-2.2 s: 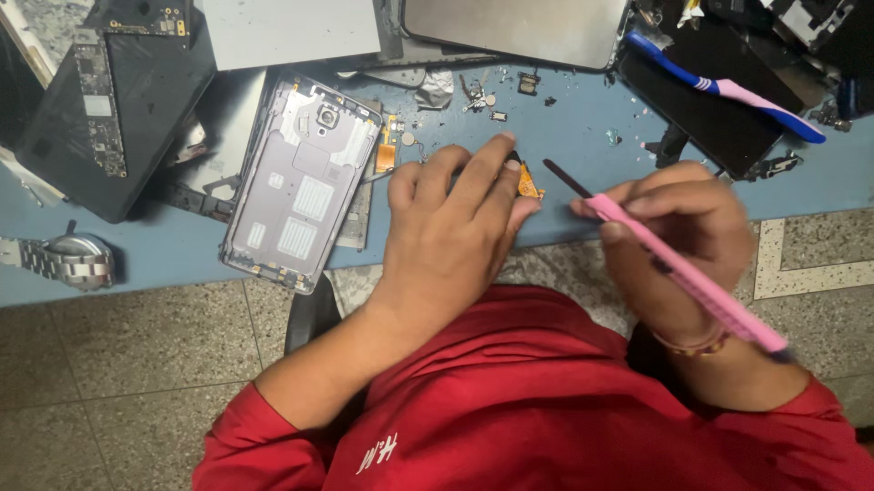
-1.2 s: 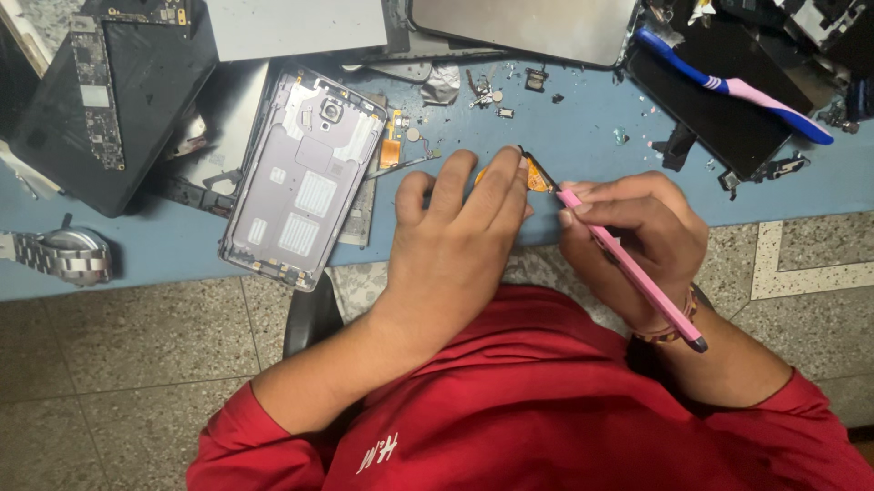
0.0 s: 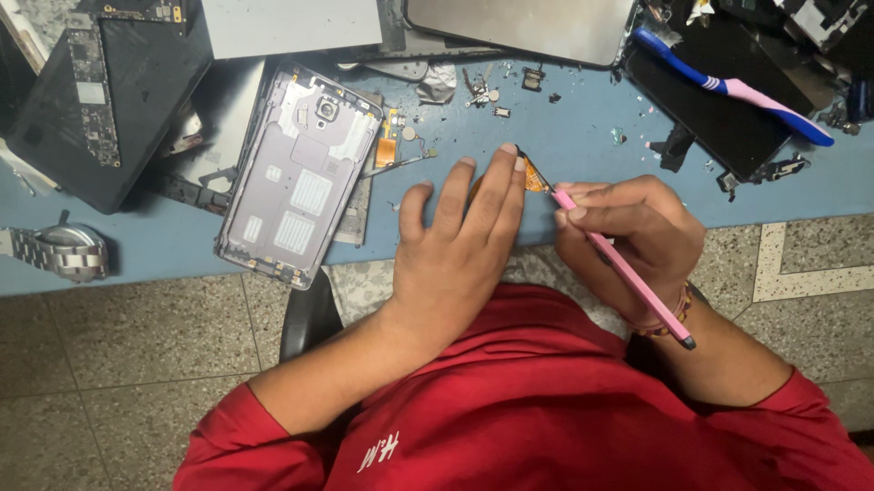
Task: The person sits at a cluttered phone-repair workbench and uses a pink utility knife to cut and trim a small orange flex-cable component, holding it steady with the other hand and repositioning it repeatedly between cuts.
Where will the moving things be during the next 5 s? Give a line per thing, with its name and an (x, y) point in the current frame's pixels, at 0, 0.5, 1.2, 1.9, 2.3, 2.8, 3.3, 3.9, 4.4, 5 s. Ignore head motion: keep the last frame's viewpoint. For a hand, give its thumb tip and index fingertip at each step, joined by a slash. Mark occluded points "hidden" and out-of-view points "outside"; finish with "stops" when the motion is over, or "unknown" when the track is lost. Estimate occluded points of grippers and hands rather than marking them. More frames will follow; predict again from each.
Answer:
pink utility knife: (612, 254) (614, 256) (618, 264) (626, 282) (627, 285) (643, 286) (615, 246) (609, 253) (616, 258) (625, 278)
right hand: (556, 219)/(576, 215) (557, 222)/(578, 219) (563, 228)/(579, 222) (571, 243)/(588, 236) (572, 248)/(590, 243) (582, 251)/(603, 251) (560, 206)/(578, 203) (557, 212)/(572, 209) (559, 218)/(578, 215) (569, 240)/(585, 231)

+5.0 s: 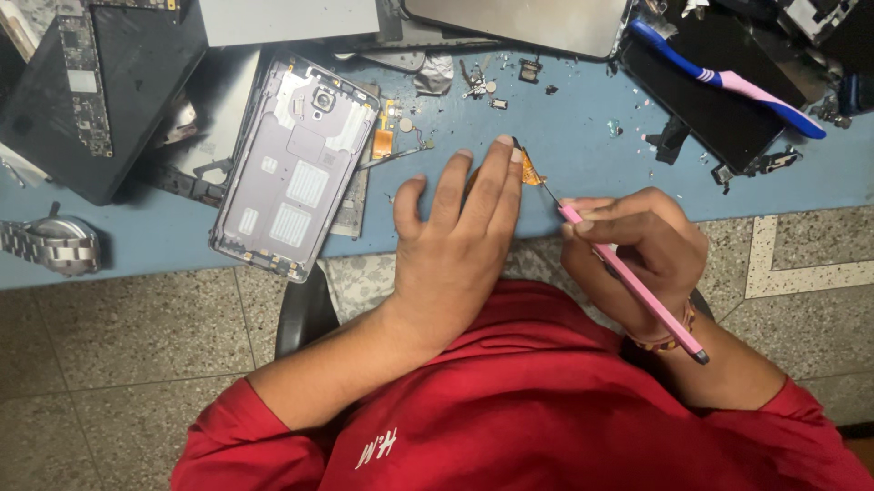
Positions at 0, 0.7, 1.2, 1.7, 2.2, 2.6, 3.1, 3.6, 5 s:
pink utility knife: (621, 271) (640, 296) (627, 254) (614, 245) (639, 220) (733, 183) (553, 155) (583, 149) (617, 123)
orange flex cable: (529, 170) (525, 169) (526, 169) (528, 168) (528, 168) (500, 183) (495, 193) (498, 191) (529, 163)
left hand: (498, 206)/(510, 158) (492, 207)/(505, 158) (495, 204)/(506, 157) (497, 204)/(510, 157) (498, 205)/(510, 156) (532, 256)/(520, 171) (485, 231)/(478, 182) (474, 207)/(484, 160) (502, 216)/(501, 204)
right hand: (566, 234)/(582, 224) (585, 264)/(607, 266) (573, 220)/(597, 213) (563, 201)/(584, 203) (602, 179)/(611, 162) (716, 133)/(686, 149) (527, 181)/(541, 161) (537, 188)/(552, 154) (585, 144)/(589, 132)

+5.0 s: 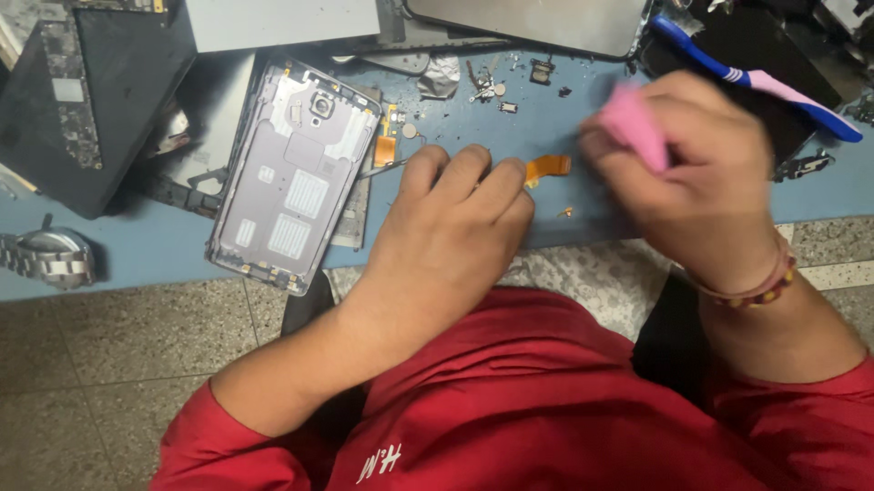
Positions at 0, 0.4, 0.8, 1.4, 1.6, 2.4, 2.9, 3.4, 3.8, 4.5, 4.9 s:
pink utility knife: (634, 125) (756, 227) (671, 294) (623, 309) (622, 308) (670, 284) (634, 292) (610, 297) (605, 301) (632, 299) (644, 286)
orange flex cable: (539, 168) (540, 167) (531, 170) (549, 170) (550, 168) (554, 165) (531, 172) (556, 165) stops
left hand: (511, 223)/(509, 211) (527, 220)/(538, 173) (532, 222)/(546, 171) (539, 270)/(534, 187) (521, 246)/(533, 181) (523, 236)/(536, 183) (529, 234)/(534, 191) (531, 235)/(536, 190) (528, 239)/(535, 188) (527, 234)/(535, 193) (524, 233)/(538, 186)
right hand: (598, 147)/(604, 135) (850, 182)/(767, 187) (600, 236)/(636, 226) (567, 263)/(581, 253) (566, 266)/(575, 250) (585, 231)/(605, 222) (577, 227)/(597, 222) (561, 235)/(576, 229) (550, 235)/(566, 226) (572, 244)/(576, 229) (579, 240)/(582, 228)

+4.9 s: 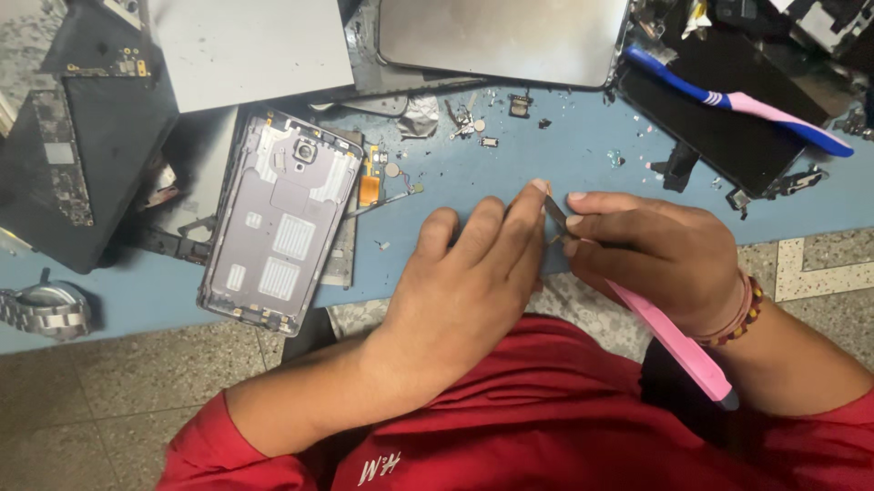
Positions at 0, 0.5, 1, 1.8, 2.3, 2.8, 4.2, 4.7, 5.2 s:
pink utility knife: (643, 307) (774, 227) (759, 200) (694, 276) (646, 308) (679, 301) (641, 307) (677, 285) (699, 283)
left hand: (518, 259)/(529, 211) (519, 254)/(531, 207) (528, 270)/(538, 205) (518, 245)/(533, 205) (519, 248)/(534, 204) (521, 247)/(535, 206) (526, 249)/(540, 207) (525, 242)/(533, 211) (526, 241)/(534, 210)
right hand: (575, 261)/(577, 250) (633, 199)/(626, 223) (640, 189)/(663, 181) (586, 218)/(611, 207) (569, 229)/(592, 222) (583, 217)/(607, 221) (556, 237)/(581, 228) (584, 213)/(610, 210) (593, 213)/(616, 215)

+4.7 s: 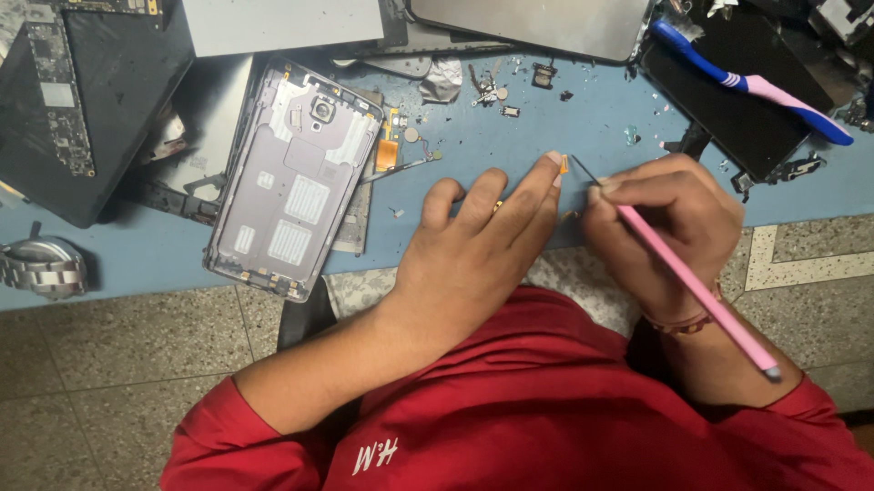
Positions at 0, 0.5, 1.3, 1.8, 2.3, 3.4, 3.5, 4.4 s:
pink utility knife: (676, 265) (696, 264) (692, 264) (693, 261) (696, 257) (711, 265) (714, 266) (638, 281)
right hand: (588, 192)/(615, 190) (597, 193)/(620, 196) (596, 191)/(618, 195) (594, 187)/(619, 195) (595, 186)/(619, 195) (599, 193)/(619, 199) (599, 191)/(621, 196) (580, 201)/(598, 197)

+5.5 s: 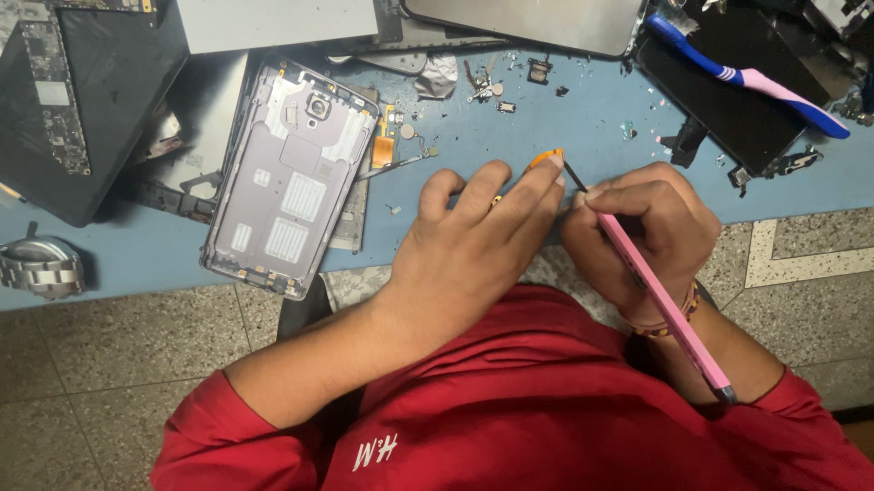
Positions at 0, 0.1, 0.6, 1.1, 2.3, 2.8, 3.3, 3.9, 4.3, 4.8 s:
pink utility knife: (649, 280) (648, 281) (639, 282) (647, 274) (722, 229) (728, 209) (721, 229) (729, 198) (728, 182) (728, 186)
orange flex cable: (545, 158) (546, 157) (552, 154) (555, 154) (561, 154) stops
left hand: (530, 220)/(552, 178) (528, 227)/(550, 182) (529, 223)/(545, 184) (531, 218)/(544, 180) (527, 216)/(543, 172) (533, 211)/(554, 166) (529, 219)/(557, 162) stops
right hand: (584, 197)/(604, 198) (580, 201)/(601, 200) (560, 214)/(590, 209) (573, 211)/(589, 207) (594, 171)/(621, 169) (600, 173)/(622, 168) (582, 182)/(614, 175) (610, 171)/(634, 164) stops

